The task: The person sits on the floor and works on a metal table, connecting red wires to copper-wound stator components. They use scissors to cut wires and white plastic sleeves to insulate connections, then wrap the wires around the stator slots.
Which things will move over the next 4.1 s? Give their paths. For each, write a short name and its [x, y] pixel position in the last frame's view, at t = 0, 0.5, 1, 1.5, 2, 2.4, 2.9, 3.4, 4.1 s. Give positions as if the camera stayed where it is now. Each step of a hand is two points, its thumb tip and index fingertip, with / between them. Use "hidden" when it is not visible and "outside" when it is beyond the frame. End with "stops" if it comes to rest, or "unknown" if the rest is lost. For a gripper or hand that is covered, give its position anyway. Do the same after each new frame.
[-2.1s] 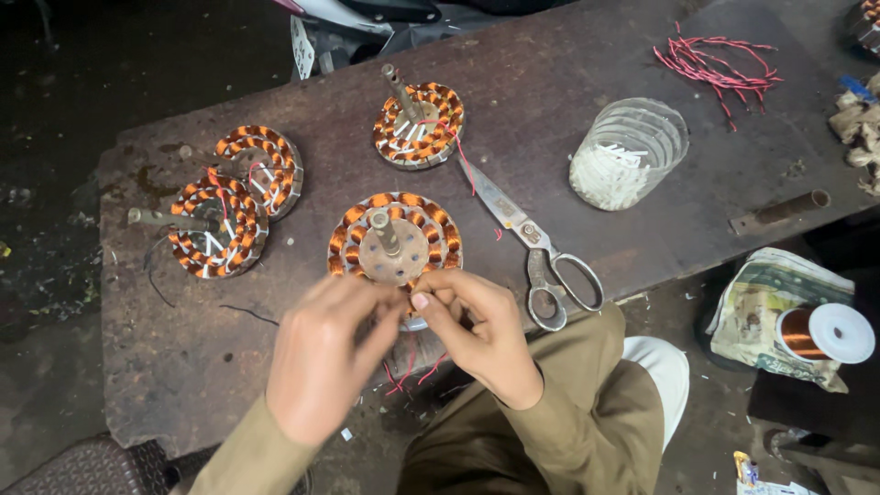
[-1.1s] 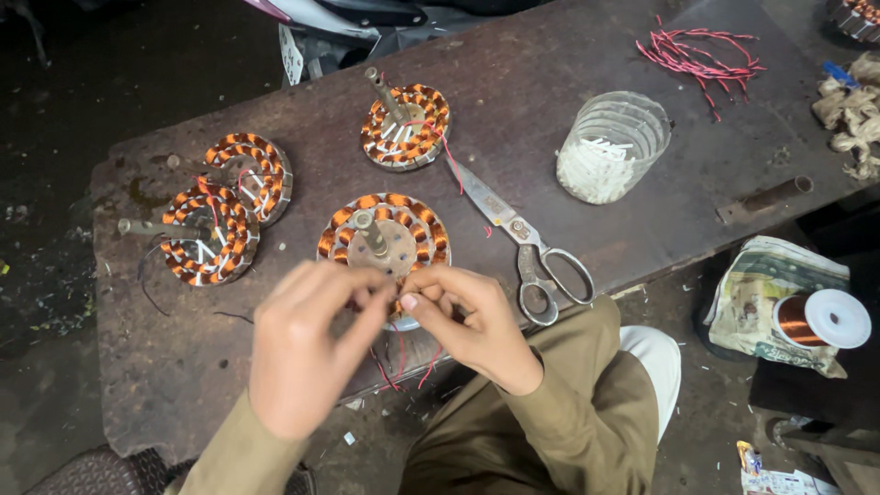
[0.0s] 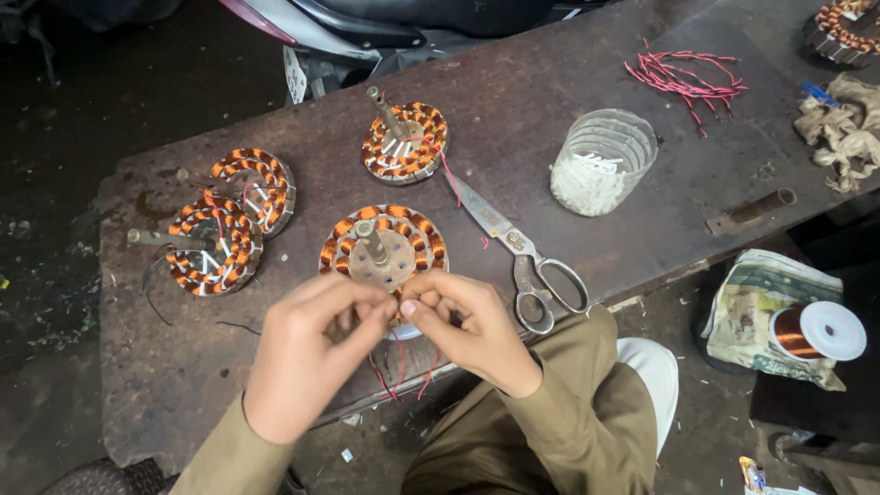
large metal scissors: [516, 242] [516, 242] [536, 242] [578, 363] [480, 393] [479, 389] [466, 393] [458, 395] [541, 251]
left hand: [383, 315]/[381, 303] [392, 314]/[383, 301] [371, 316]/[363, 314] [369, 333]/[367, 317] [373, 328]/[373, 314] [374, 327]/[373, 313] [378, 325]/[372, 308] [373, 325]/[371, 312] [376, 307]/[368, 297]
right hand: [408, 307]/[404, 304] [441, 308]/[438, 284] [549, 313]/[564, 280] [560, 409]/[558, 406] [500, 466]/[510, 446] [488, 450]/[519, 436] [466, 445]/[509, 437] [461, 452]/[500, 443] [547, 308]/[580, 288]

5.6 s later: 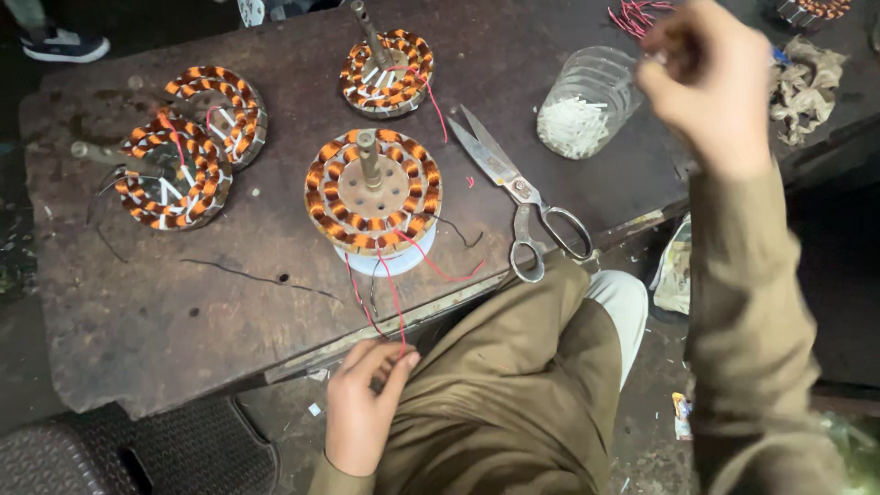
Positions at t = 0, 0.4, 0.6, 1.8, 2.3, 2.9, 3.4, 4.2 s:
white plastic sleeve: hidden [569, 352] [585, 374] [518, 385] [492, 358] [471, 344] [414, 296] [406, 279]
red lead wire: [395, 300] [411, 316] [457, 326] [392, 342] [399, 334] [408, 314] [450, 350] [415, 313]
red lead wire: [437, 271] [437, 271] [437, 271] [437, 271] [437, 271] [437, 271] [437, 271] [459, 271]
left hand: [409, 360]/[405, 354] [465, 354]/[463, 341] [496, 350]/[491, 337] [475, 359]/[464, 345] [463, 348]/[487, 334] [463, 339]/[473, 302] [380, 303]/[388, 293] [490, 308]/[491, 302]
right hand: [654, 71]/[653, 58] [572, 352]/[579, 340] [581, 377]/[592, 369] [541, 391]/[570, 398] [517, 366]/[543, 366] [499, 353]/[516, 338] [582, 312]/[599, 271] [619, 103]/[621, 94]

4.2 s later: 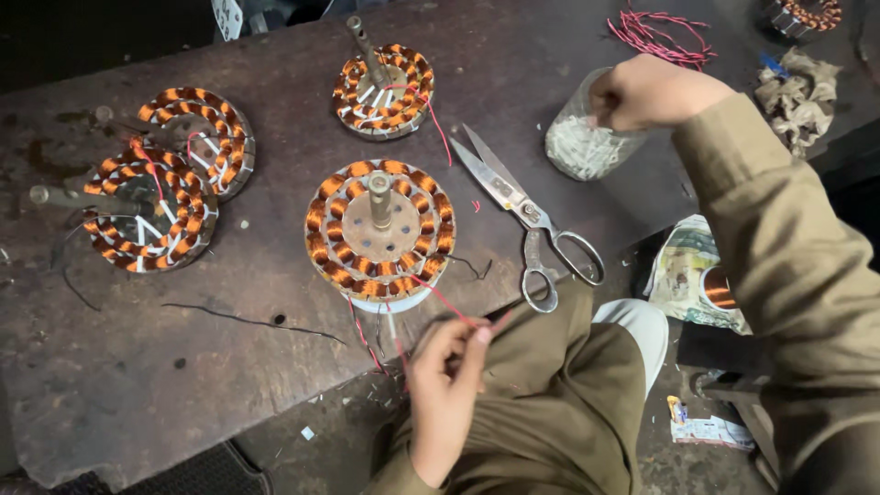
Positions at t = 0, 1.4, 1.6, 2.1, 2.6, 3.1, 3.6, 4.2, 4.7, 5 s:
white plastic sleeve: hidden [588, 397] [587, 397] [567, 395] [533, 374] [491, 370] [419, 314] [427, 316] stops
red lead wire: [451, 305] [433, 347] [426, 344] [414, 346] [416, 331] [408, 307] [446, 369] [398, 304] stops
black lead wire: [470, 265] [470, 265] [470, 265] [470, 265] [470, 265] [470, 265] [470, 265] [470, 265] [477, 288] [493, 302]
left hand: [483, 340]/[483, 332] [518, 387]/[499, 335] [518, 388]/[499, 336] [456, 368]/[497, 349] [453, 354]/[483, 336] [461, 352]/[473, 326] [428, 352]/[452, 348] [462, 365]/[453, 345] [521, 323]/[526, 319] [532, 341]/[543, 333]
right hand: [602, 121]/[604, 112] [607, 408]/[612, 397] [607, 408]/[611, 398] [576, 401]/[577, 382] [551, 391]/[560, 372] [521, 388]/[530, 359] [531, 461]/[526, 402] [606, 149]/[604, 137] [614, 139]/[610, 126] [680, 168]/[708, 178]

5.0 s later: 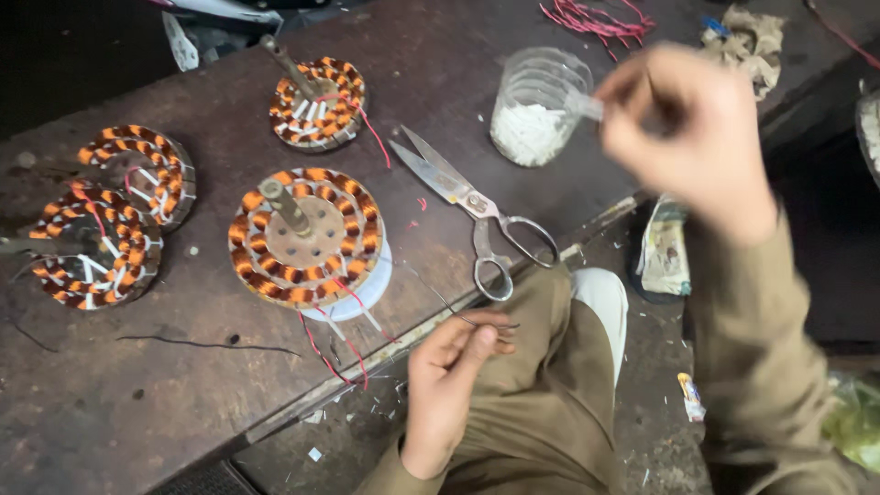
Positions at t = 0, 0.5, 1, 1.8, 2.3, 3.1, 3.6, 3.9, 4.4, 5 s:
white plastic sleeve: [371, 319] [371, 319] [371, 319] [371, 319] [371, 319] [371, 319] [368, 319] [400, 284] [377, 272] [346, 279]
white plastic sleeve: [584, 106] [588, 375] [571, 380] [486, 348] [461, 342] [359, 370] stops
red lead wire: [356, 298] [356, 298] [356, 298] [356, 298] [356, 298] [356, 298] [365, 279] [364, 251] [524, 207] [508, 210]
black lead wire: [437, 296] [438, 308] [440, 313] [411, 289] [414, 285] [426, 338] stops
left hand: [490, 330]/[502, 321] [491, 348]/[489, 329] [491, 350]/[489, 332] [420, 312]/[435, 303] [452, 320]/[458, 307] [291, 360]/[277, 351] [336, 316]/[321, 286] [339, 307]/[329, 285] stops
right hand: [609, 131]/[638, 137] [608, 376]/[617, 388] [590, 372]/[601, 383] [506, 350]/[505, 336] [513, 353]/[510, 363] [410, 406]/[416, 396] [370, 330]/[372, 317] [384, 295]/[386, 278] [376, 293]/[365, 274] [363, 299]/[363, 277]

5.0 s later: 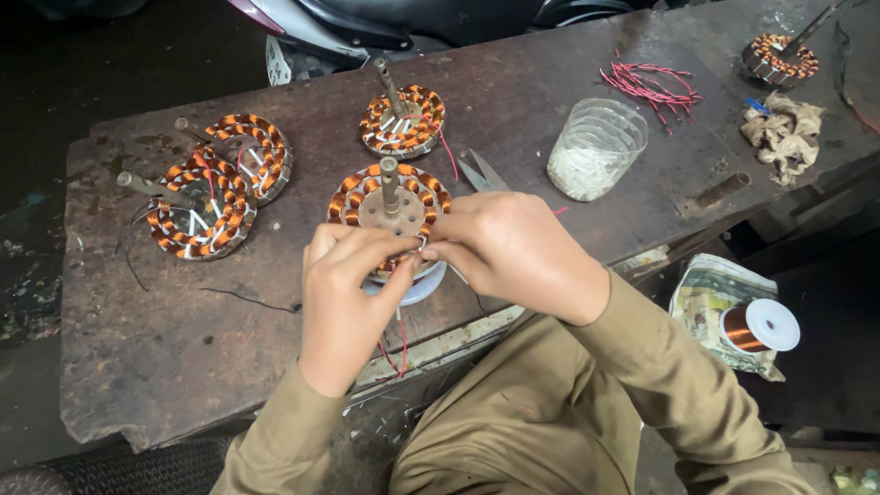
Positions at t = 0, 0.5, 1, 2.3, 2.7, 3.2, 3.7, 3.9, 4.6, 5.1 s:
white plastic sleeve: [399, 312] [403, 306] [407, 300] [429, 268] [414, 268] [415, 268] [424, 264] [406, 272] [453, 266] [453, 266]
white plastic sleeve: [458, 272] [458, 272] [458, 272] [458, 272] [458, 272] [458, 272] [458, 272] [458, 272] [458, 272] [485, 247]
red lead wire: [404, 344] [404, 344] [428, 350] hidden hidden hidden [458, 254] [468, 268] [512, 329] [512, 329]
red lead wire: [557, 212] [513, 219] [459, 227] [459, 227] [459, 227] [459, 227] [459, 227] [467, 224] [495, 215] [520, 225]
black lead wire: [480, 302] [480, 302] hidden hidden hidden hidden hidden hidden hidden [436, 239]
left hand: [412, 266]/[406, 247] [402, 293]/[380, 254] [415, 320]/[408, 307] [402, 283]/[404, 261] [404, 282]/[402, 262] [404, 277]/[398, 262] [400, 286]/[393, 261] [402, 291]/[391, 261] [365, 230]/[371, 212] [417, 237]/[416, 219]
right hand: [434, 259]/[437, 242] [436, 253]/[444, 230] [441, 285]/[455, 243] [452, 268]/[447, 252] [434, 259]/[442, 249] [434, 257]/[443, 252] [434, 269]/[441, 249] [428, 267]/[433, 255] [530, 220]/[522, 219] [469, 256]/[465, 245]

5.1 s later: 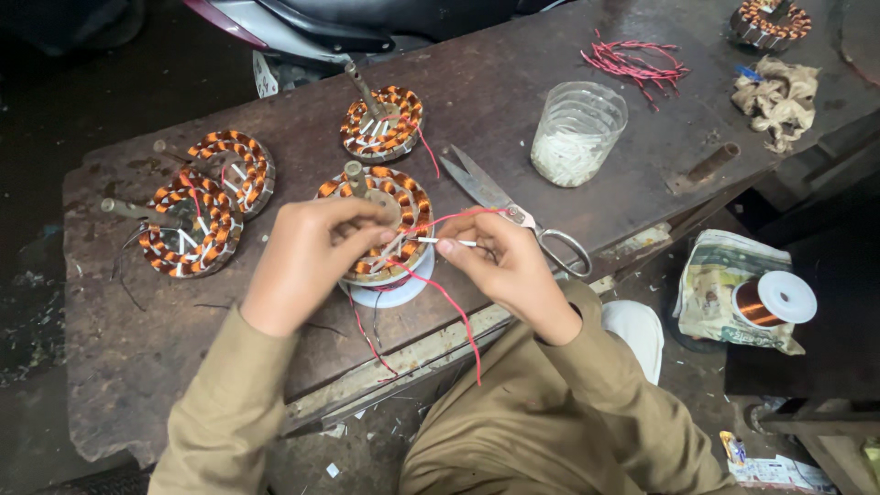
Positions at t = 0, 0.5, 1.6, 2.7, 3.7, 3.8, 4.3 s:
white plastic sleeve: [447, 242] [446, 235] [434, 228] [409, 229] [403, 234] [397, 238] [413, 229]
black lead wire: [410, 238] [412, 241] [417, 240] [454, 200] [449, 207] [450, 210] [457, 221]
left hand: [388, 238]/[386, 220] [396, 253]/[392, 234] [407, 251]/[401, 239] [387, 251]/[389, 233] [378, 247]/[389, 230] [379, 245]/[391, 228] [369, 245]/[368, 224]
right hand: [445, 252]/[441, 241] [439, 243]/[443, 234] [430, 237]/[442, 224] [424, 216]/[433, 205] [421, 229]/[418, 215] [414, 232]/[410, 220] [502, 222]/[499, 203]

